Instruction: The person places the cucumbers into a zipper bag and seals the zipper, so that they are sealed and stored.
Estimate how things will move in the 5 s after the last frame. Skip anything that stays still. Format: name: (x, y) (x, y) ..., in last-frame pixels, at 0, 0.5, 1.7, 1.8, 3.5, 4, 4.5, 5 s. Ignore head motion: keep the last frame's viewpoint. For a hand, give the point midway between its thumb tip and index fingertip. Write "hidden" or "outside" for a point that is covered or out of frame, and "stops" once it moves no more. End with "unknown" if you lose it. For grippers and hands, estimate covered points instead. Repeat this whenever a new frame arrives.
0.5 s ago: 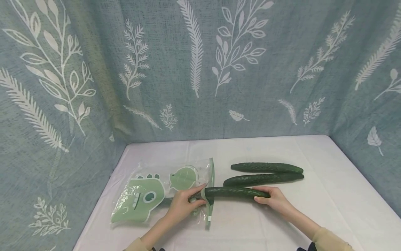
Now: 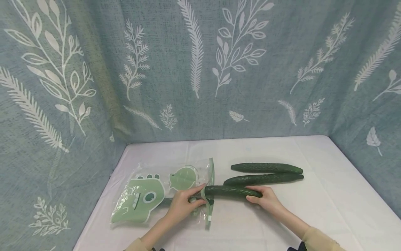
dark green cucumber: (223, 190) (214, 192) (197, 191) (196, 191) hidden (174, 192) stops
right hand: (236, 190) (228, 190) (209, 188) (208, 187) unknown

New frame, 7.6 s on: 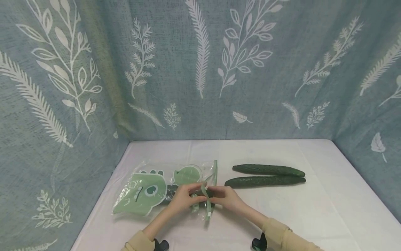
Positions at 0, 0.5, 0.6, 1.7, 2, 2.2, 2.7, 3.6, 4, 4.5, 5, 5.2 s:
right hand: (200, 191) (211, 191) (212, 192) (241, 184) (252, 178) (258, 176) (267, 175) (268, 180) (268, 183) stops

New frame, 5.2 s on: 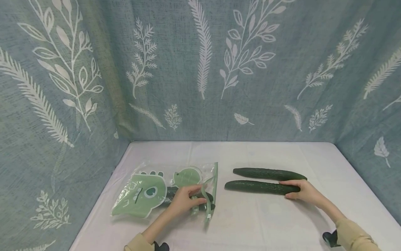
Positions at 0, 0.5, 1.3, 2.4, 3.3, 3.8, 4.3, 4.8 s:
dark green cucumber: (264, 188) (264, 188) (263, 186) (255, 187) (245, 188) (238, 189) (231, 190) (222, 188)
right hand: (271, 187) (270, 188) (270, 187) (262, 188) (253, 189) (247, 190) (241, 189) (233, 188)

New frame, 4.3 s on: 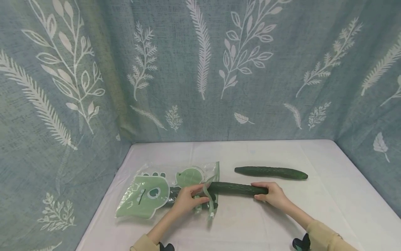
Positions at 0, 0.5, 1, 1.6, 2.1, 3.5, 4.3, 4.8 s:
dark green cucumber: (233, 188) (224, 187) (217, 186) (209, 185) (199, 184) (184, 184) (180, 184) (178, 184)
right hand: (243, 188) (235, 187) (229, 186) (221, 184) (212, 184) (197, 184) unknown

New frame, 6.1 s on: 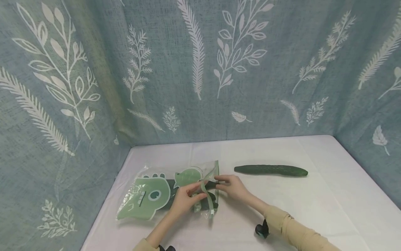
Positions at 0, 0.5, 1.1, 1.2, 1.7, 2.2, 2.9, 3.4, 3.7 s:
right hand: (207, 179) (225, 178) (249, 169) (253, 168) (270, 163) (277, 163) (275, 168) (274, 168) unknown

